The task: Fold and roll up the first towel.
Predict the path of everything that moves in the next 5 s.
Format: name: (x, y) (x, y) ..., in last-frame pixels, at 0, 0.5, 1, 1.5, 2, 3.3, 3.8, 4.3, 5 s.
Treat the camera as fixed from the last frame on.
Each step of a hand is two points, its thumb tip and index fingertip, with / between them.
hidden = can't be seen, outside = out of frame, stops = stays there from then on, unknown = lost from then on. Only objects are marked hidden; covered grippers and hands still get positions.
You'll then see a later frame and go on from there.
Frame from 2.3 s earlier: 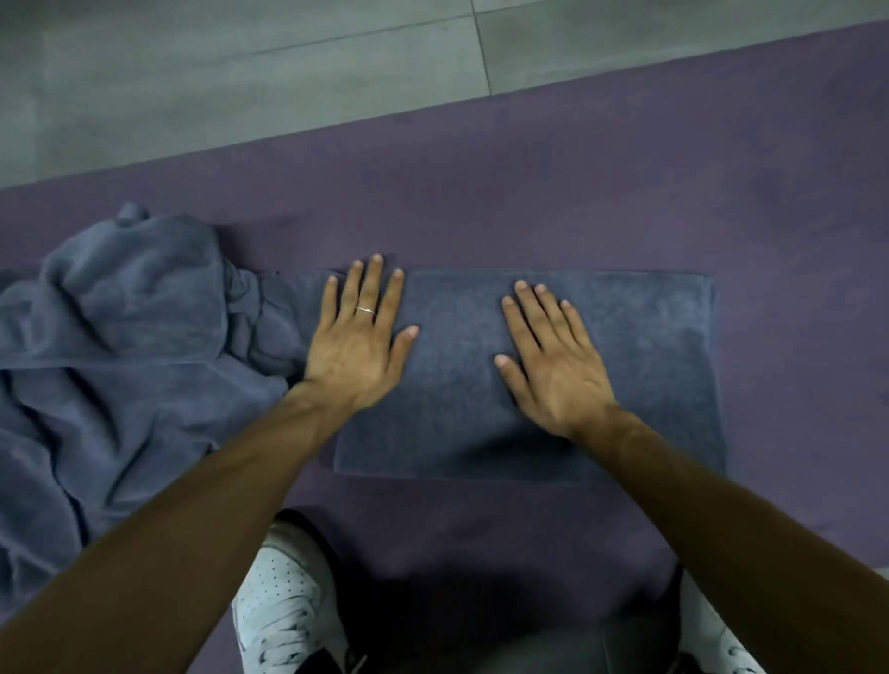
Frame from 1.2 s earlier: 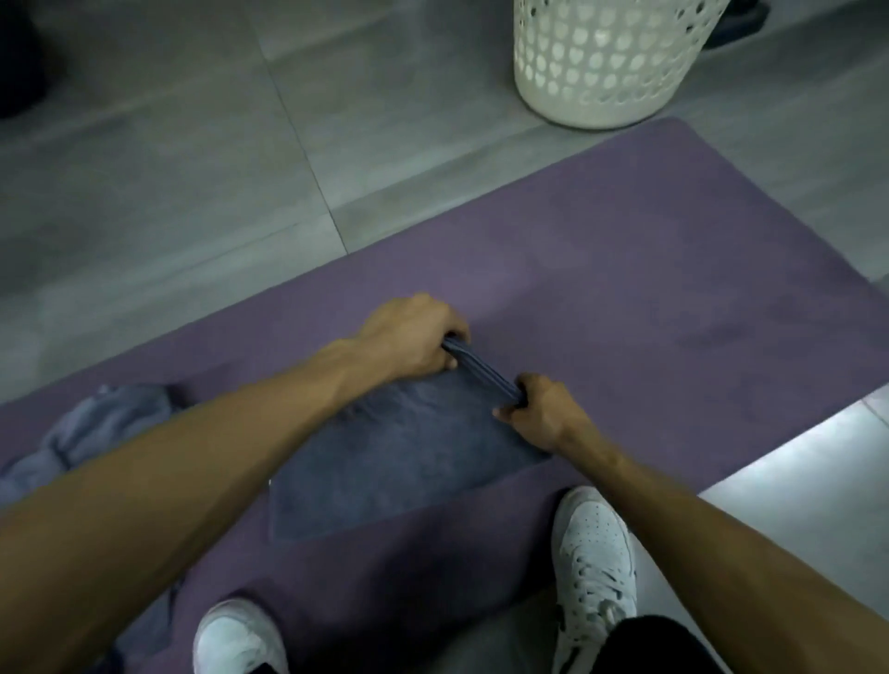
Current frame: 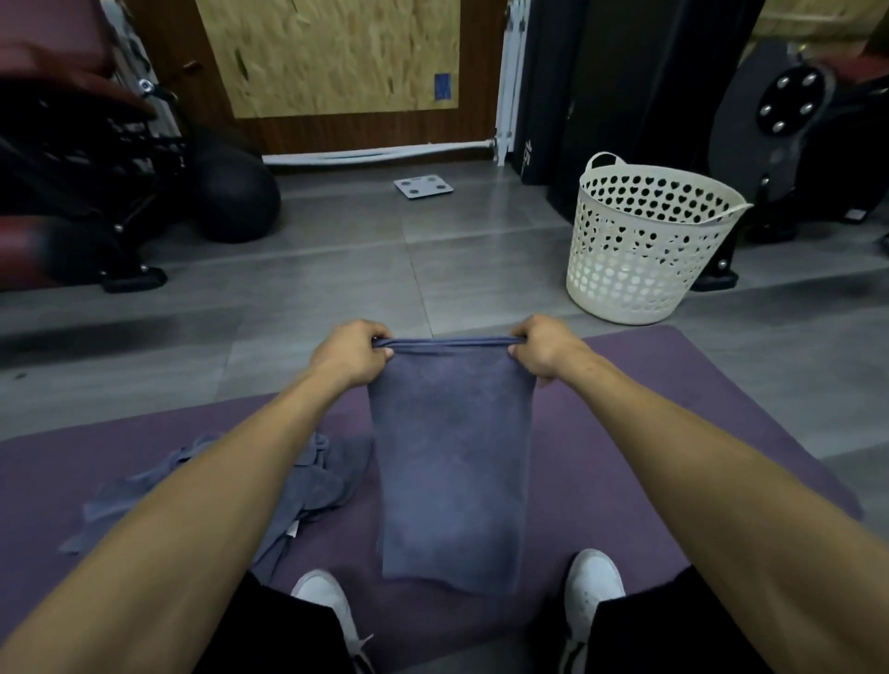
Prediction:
gray-blue towel: (453, 466) (452, 355) (464, 540) (463, 531) (462, 532) (462, 522) (465, 506) stops
left hand: (389, 352)/(389, 353) (388, 383)/(395, 371) (409, 557)/(405, 559) (418, 476)/(412, 482) (419, 475)/(408, 469) (408, 562)/(419, 546) (416, 477)/(410, 484) (438, 483)/(432, 463) (450, 493)/(445, 471)
right hand: (516, 345)/(510, 354) (524, 380)/(508, 370) (543, 550)/(527, 545) (510, 477)/(512, 482) (502, 478)/(509, 473) (518, 574)/(512, 553) (504, 487)/(512, 487) (495, 483)/(509, 467) (469, 495)/(481, 477)

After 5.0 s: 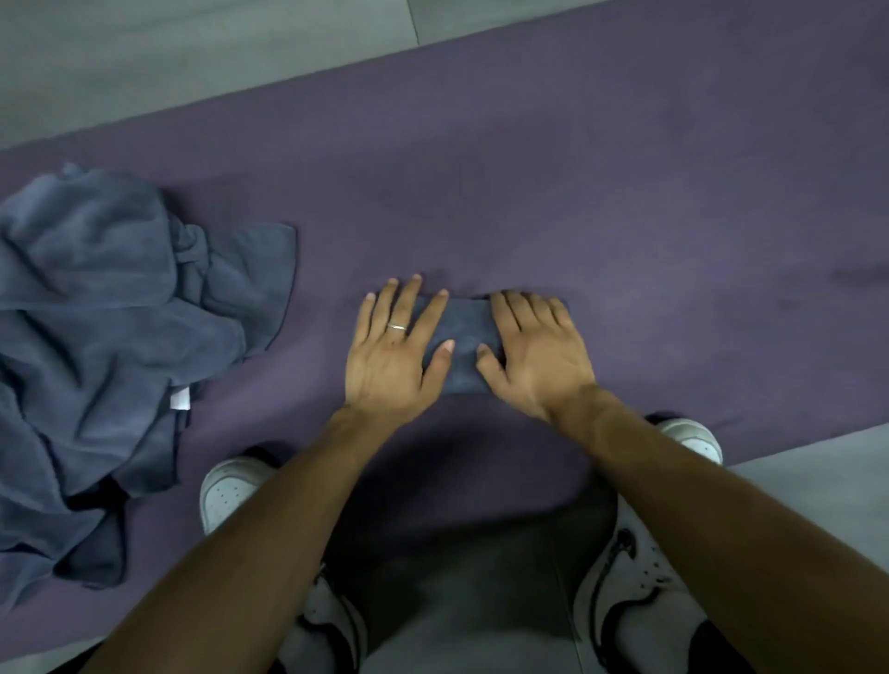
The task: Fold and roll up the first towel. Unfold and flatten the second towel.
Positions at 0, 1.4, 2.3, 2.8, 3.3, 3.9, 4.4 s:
gray-blue towel: (468, 341) (569, 223) (670, 167) (627, 210) stops
gray-blue towel: (104, 333) (104, 333) (104, 333) (101, 330) (89, 301) (119, 365) (82, 326)
left hand: (444, 339)/(436, 294) (542, 242)/(537, 209) (478, 277)/(493, 270) (157, 397)/(152, 354) outside/(18, 314) outside unknown
right hand: (480, 345)/(501, 301) (576, 243)/(558, 219) (605, 276)/(609, 282) (284, 365)/(279, 367) (283, 348)/(271, 359) (118, 416)/(133, 426) unknown

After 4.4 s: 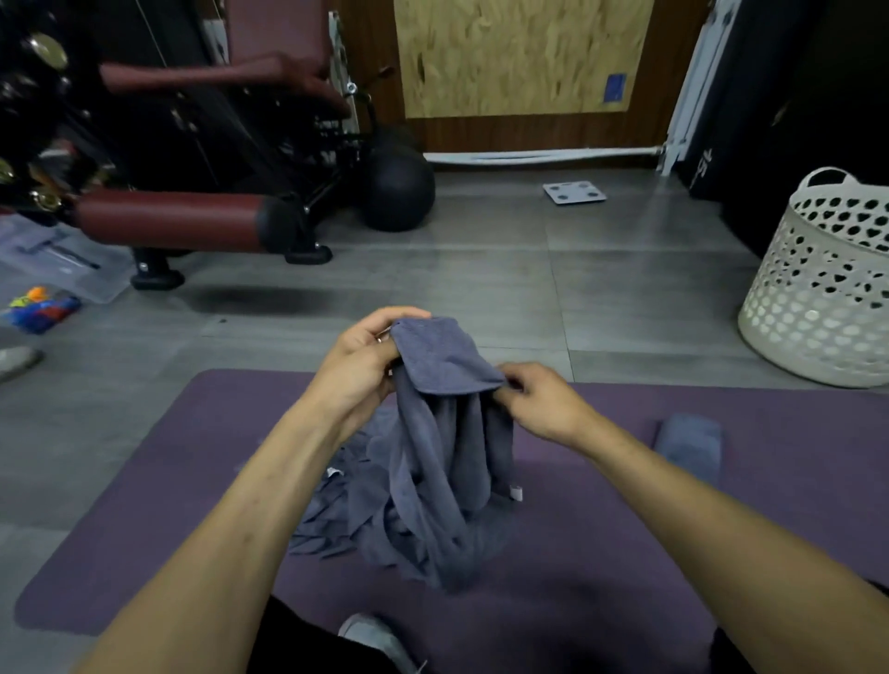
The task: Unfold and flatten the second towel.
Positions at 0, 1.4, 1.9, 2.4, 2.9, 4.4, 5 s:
gray-blue towel: (444, 445) (529, 450) (542, 475) (530, 441) (582, 468) (540, 475) (549, 483)
left hand: (415, 338)/(429, 320) (541, 335)/(558, 323) (581, 363)/(568, 367) (512, 318)/(523, 319) (568, 410)/(569, 367) (561, 418)/(569, 364) (539, 394)/(556, 400)
right hand: (492, 387)/(484, 393) (628, 398)/(651, 414) (581, 390)/(580, 390) (560, 435)/(560, 428) (572, 383)/(583, 388) (624, 387)/(608, 385) (618, 392)/(605, 382)

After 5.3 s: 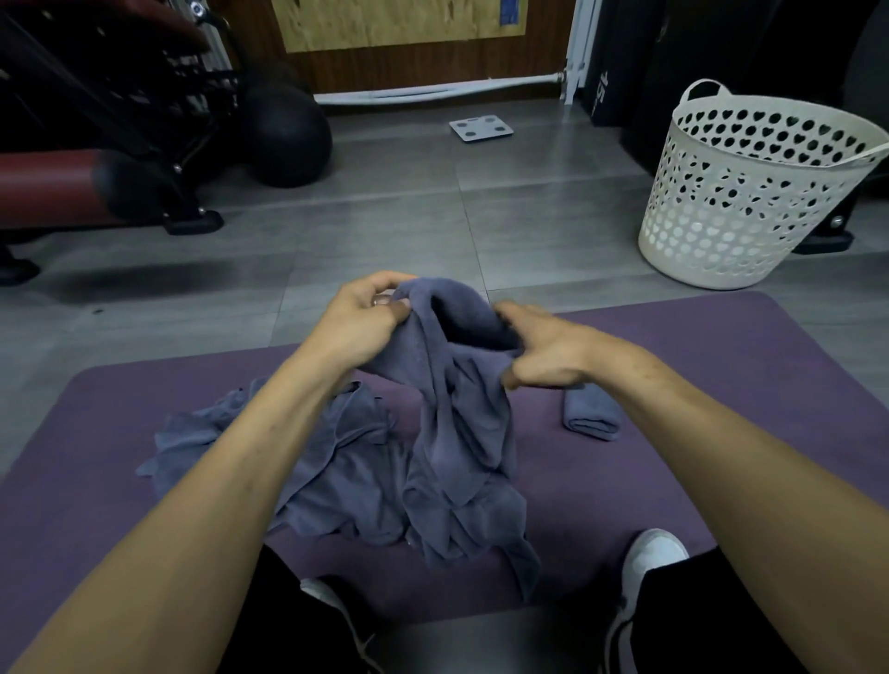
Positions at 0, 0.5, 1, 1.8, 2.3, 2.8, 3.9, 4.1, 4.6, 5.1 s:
gray-blue towel: (463, 417) (467, 417) (472, 410) (468, 428) (460, 425) (458, 427) (480, 499) (485, 497) (466, 342) outside
left hand: (406, 301)/(427, 291) (441, 356)/(439, 307) (441, 316)/(427, 296) (442, 332)/(455, 307) (397, 315)/(399, 293) (420, 320)/(431, 287) (397, 460)/(400, 466) (406, 481)/(406, 479) (298, 113)/(304, 112) outside
right hand: (504, 377)/(489, 324) (505, 296)/(486, 304) (476, 304)/(477, 316) (468, 323)/(473, 316) (461, 380)/(485, 344) (498, 322)/(494, 336) (561, 459)/(561, 466) (574, 452)/(576, 471) (699, 98)/(684, 100) unknown

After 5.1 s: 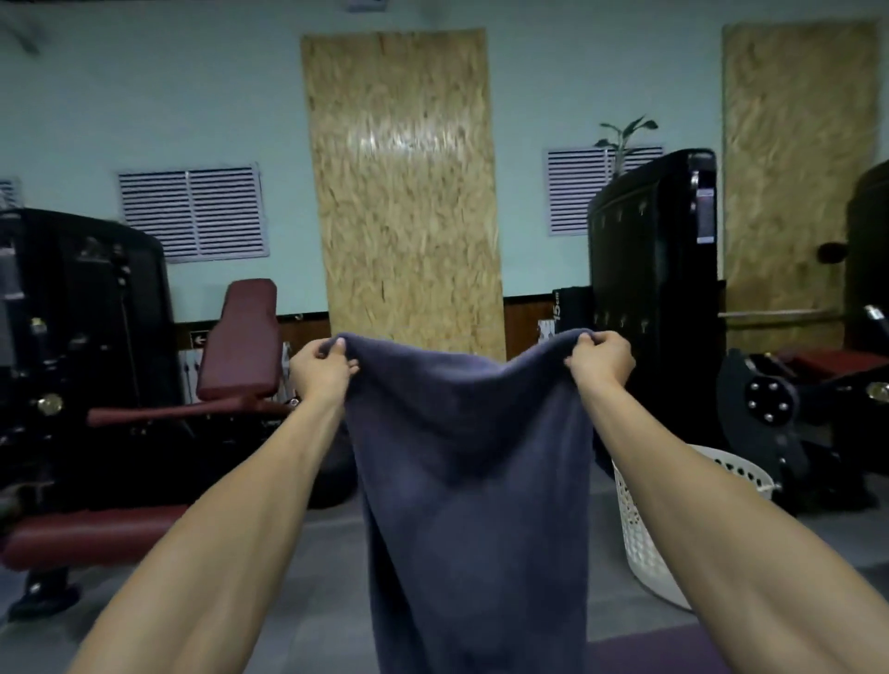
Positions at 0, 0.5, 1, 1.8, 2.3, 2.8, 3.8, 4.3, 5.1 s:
gray-blue towel: (475, 507) (461, 441) (457, 433) (445, 601) outside outside outside outside outside
left hand: (339, 342)/(344, 345) (326, 275)/(329, 285) (371, 291)/(373, 294) (374, 435)/(374, 441) (393, 661)/outside outside outside outside outside
right hand: (584, 332)/(578, 333) (596, 274)/(587, 279) (517, 294)/(513, 296) (528, 425)/(521, 430) (526, 656)/outside outside outside stops

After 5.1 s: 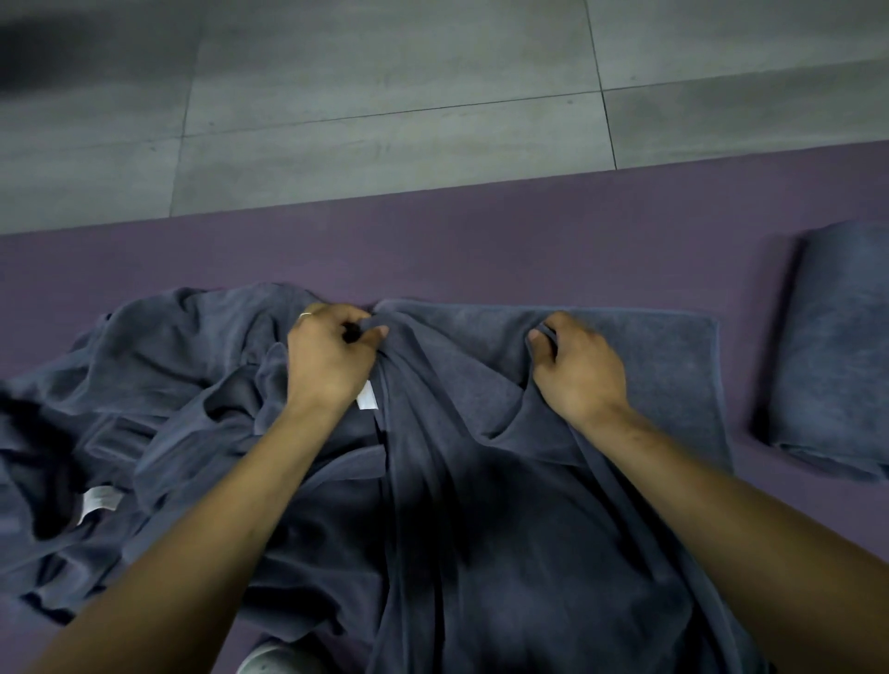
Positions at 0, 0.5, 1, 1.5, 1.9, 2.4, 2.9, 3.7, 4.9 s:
gray-blue towel: (535, 493) (538, 492) (538, 492) (537, 492) (536, 491) (536, 494) (596, 505) (605, 502) (607, 577)
left hand: (381, 324)/(377, 325) (390, 308)/(382, 312) (386, 316)/(376, 314) (373, 312)/(364, 307) (356, 299)/(349, 303) (376, 318)/(362, 321) (600, 360)/(589, 359) (600, 342)/(591, 346) (512, 334)/(509, 346)
right hand: (537, 327)/(544, 342) (539, 329)/(544, 346) (540, 329)/(545, 344) (539, 329)/(545, 345) (538, 328)/(545, 344) (538, 330)/(548, 352) (679, 347)/(683, 342) (687, 319)/(692, 324) (801, 355)/(783, 343)

